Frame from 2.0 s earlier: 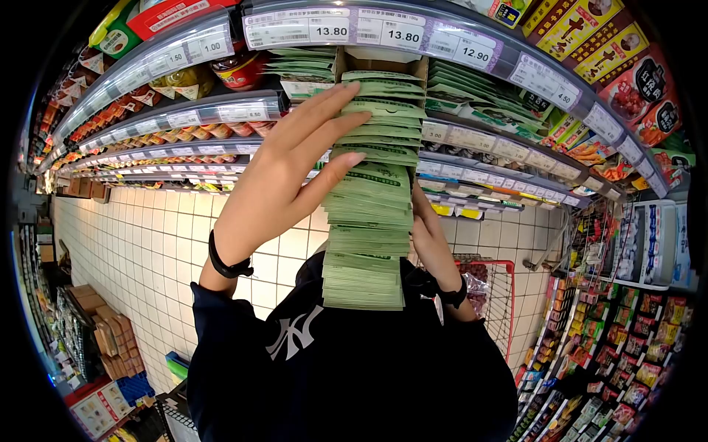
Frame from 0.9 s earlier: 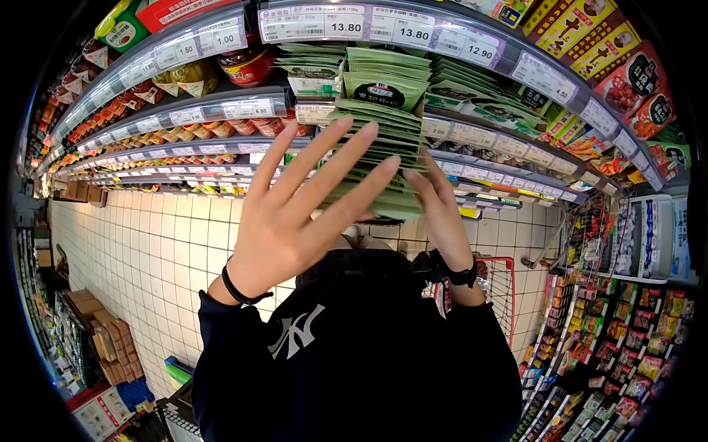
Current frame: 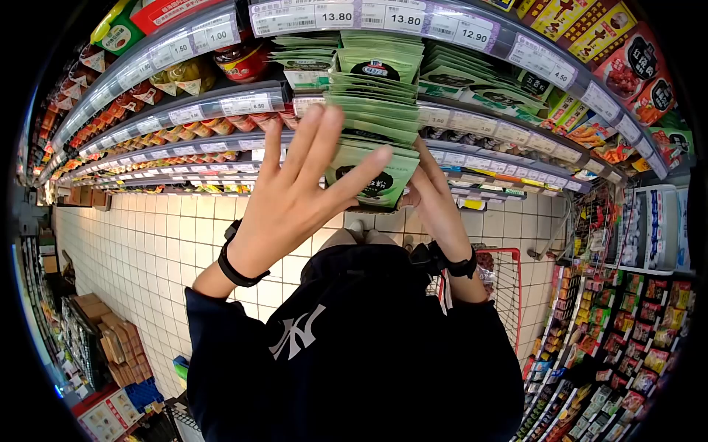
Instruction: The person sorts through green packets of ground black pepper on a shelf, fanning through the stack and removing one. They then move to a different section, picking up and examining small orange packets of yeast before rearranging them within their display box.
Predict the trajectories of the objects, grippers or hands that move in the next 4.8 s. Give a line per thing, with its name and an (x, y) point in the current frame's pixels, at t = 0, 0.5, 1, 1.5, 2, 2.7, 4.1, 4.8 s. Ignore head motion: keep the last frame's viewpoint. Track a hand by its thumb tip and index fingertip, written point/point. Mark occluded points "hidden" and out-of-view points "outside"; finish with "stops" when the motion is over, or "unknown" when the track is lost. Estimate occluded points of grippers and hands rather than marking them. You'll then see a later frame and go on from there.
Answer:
display box of green black pepper packets: (376, 124) (375, 114) (371, 114) (385, 115) (376, 115) (371, 117) (371, 83) (369, 67)
left hand: (348, 186)/(384, 138) (351, 177)/(390, 111) (368, 173)/(308, 67) (384, 156)/(330, 86) (380, 120)/(339, 66) (379, 160)/(337, 75) (284, 52)/(291, 28) (337, 93)/(339, 73)
right hand: (409, 154)/(410, 124) (407, 154)/(410, 125) (418, 132)/(412, 109) (394, 150)/(425, 95) (372, 127)/(418, 67) (368, 196)/(400, 109) (368, 129)/(407, 63) (382, 102)/(416, 75)

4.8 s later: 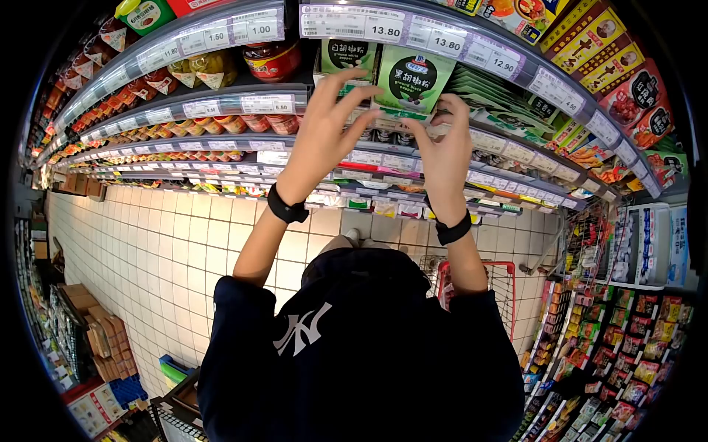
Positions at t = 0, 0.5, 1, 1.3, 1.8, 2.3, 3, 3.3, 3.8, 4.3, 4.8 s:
left hand: (369, 104)/(374, 84) (373, 94)/(375, 88) (372, 86)/(376, 82) (369, 86)/(372, 78) (345, 37)/(352, 22) (342, 32)/(351, 18) (337, 27)/(348, 11) (325, 31)/(338, 16) (344, 41)/(344, 11) (339, 43)/(348, 24) (325, 43)/(332, 37)
right hand: (408, 116)/(441, 94) (425, 107)/(426, 105) (422, 96)/(424, 90) (423, 100)/(423, 97) (422, 100)/(423, 96) (370, 84)/(366, 73) (355, 60)/(363, 49) (351, 56)/(359, 38) (349, 62)/(354, 38) (351, 46)/(352, 28) (367, 43)/(367, 38)

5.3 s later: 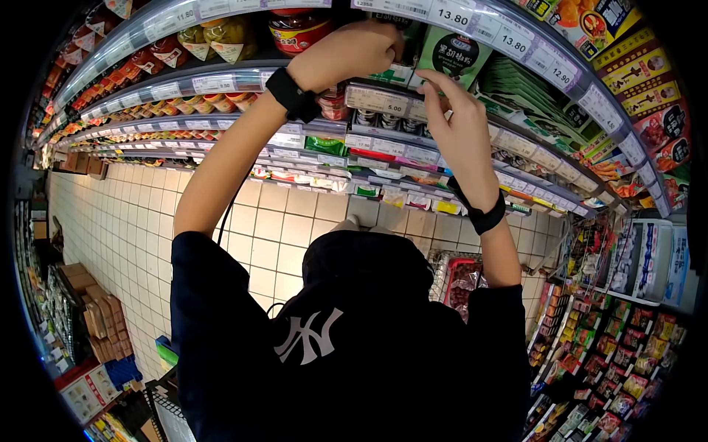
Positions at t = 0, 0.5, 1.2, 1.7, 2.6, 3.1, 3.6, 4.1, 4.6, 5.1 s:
green cumin powder packets: (509, 88) (509, 88) (509, 88) (509, 88) (509, 88) (509, 88) (516, 89) (504, 80) (502, 76) (499, 75)
left hand: (384, 42)/(396, 38) (390, 43)/(394, 31) (391, 66)/(394, 64) (382, 76)/(395, 62) (387, 181)/(393, 140) (444, 149)/(455, 101) (505, 92)/(497, 66) (501, 77)/(493, 69) (496, 95)/(499, 90) (504, 74)/(505, 62)
right hand: (425, 87)/(421, 72) (428, 97)/(423, 84) (426, 112)/(419, 101) (428, 135)/(421, 118) (444, 150)/(469, 117) (512, 154)/(523, 135) (537, 128)/(543, 103) (535, 122)/(532, 107) (535, 130)/(538, 126) (573, 143)/(594, 140)

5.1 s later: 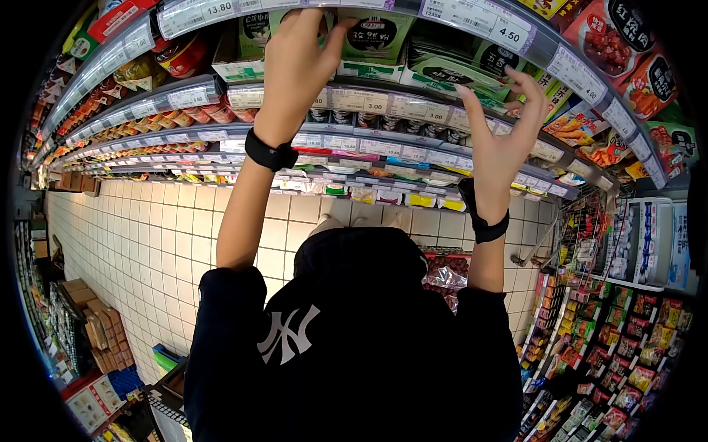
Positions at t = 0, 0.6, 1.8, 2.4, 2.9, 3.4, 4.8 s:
green cumin powder packets: (374, 35) (354, 26) stops
green pepper salt packets: (447, 62) (448, 66) (445, 66) (444, 68) (445, 66) (435, 52) (442, 52)
left hand: (343, 28)/(338, 16) (400, 41)/(406, 23) (408, 17)/(407, 1) (413, 16)/(419, 0) (421, 72)/(423, 53) (420, 25)/(413, 9) (437, 25)/(436, 12)
right hand: (467, 82)/(500, 70) (471, 85)/(491, 81) (480, 33)/(479, 34) (482, 39)/(483, 37) (467, 90)/(460, 67) (467, 42)/(466, 40) (510, 43)/(511, 33)

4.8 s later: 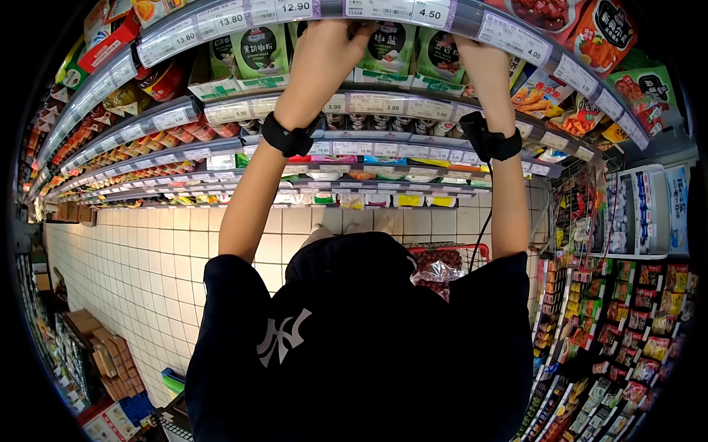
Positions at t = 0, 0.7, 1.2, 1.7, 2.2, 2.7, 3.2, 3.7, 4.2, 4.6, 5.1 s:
green pepper salt packets: (387, 46) (395, 52) (393, 49) (401, 58) (388, 57) (374, 57) (366, 56) (363, 53) (379, 41) (384, 43) (384, 43)
left hand: (373, 22)/(371, 11) (378, 62)/(387, 29) (380, 52)/(392, 19) (401, 54)/(404, 30) (376, 48)/(388, 23) (374, 34)/(380, 23) (373, 23)/(370, 5) (364, 23)/(363, 10) (368, 33)/(373, 23) (369, 46)/(369, 29) (383, 80)/(390, 61)
right hand: (452, 25)/(452, 17) (457, 41)/(459, 30) (467, 34)/(468, 26) (456, 38)/(462, 33) (418, 51)/(414, 37) (390, 52)/(392, 46) (377, 54)/(381, 45) (375, 54)/(376, 48) (372, 56)/(375, 53) (449, 51)/(468, 40) (471, 65)/(524, 65)

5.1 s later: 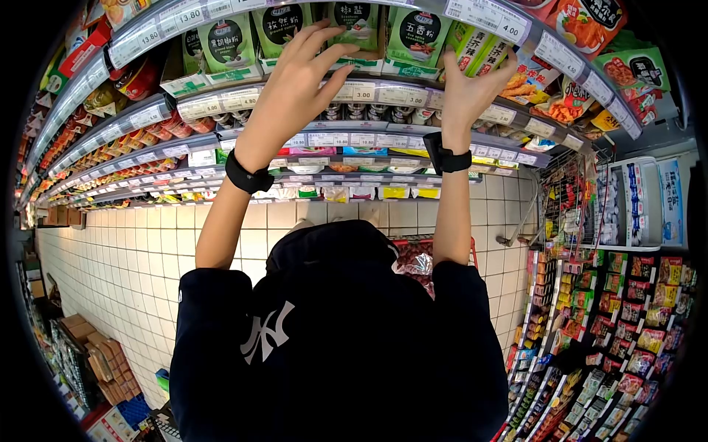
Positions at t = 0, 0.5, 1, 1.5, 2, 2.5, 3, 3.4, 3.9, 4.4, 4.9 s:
left hand: (347, 64)/(353, 45) (362, 78)/(372, 58) (356, 82)/(362, 61) (333, 71)/(335, 51) (335, 76)/(336, 52) (337, 79)/(336, 50) (333, 81)/(333, 50) (283, 135)/(283, 106) (261, 206)/(261, 187) (254, 199)/(256, 179) (228, 180)/(230, 161)
right hand: (446, 47)/(504, 46) (445, 45)/(507, 45) (444, 57)/(499, 51) (474, 82)/(502, 68) (547, 88)/(576, 103) (531, 77)/(556, 85) (541, 92)/(556, 88) (447, 104)/(439, 89) (318, 148)/(317, 134) outside outside

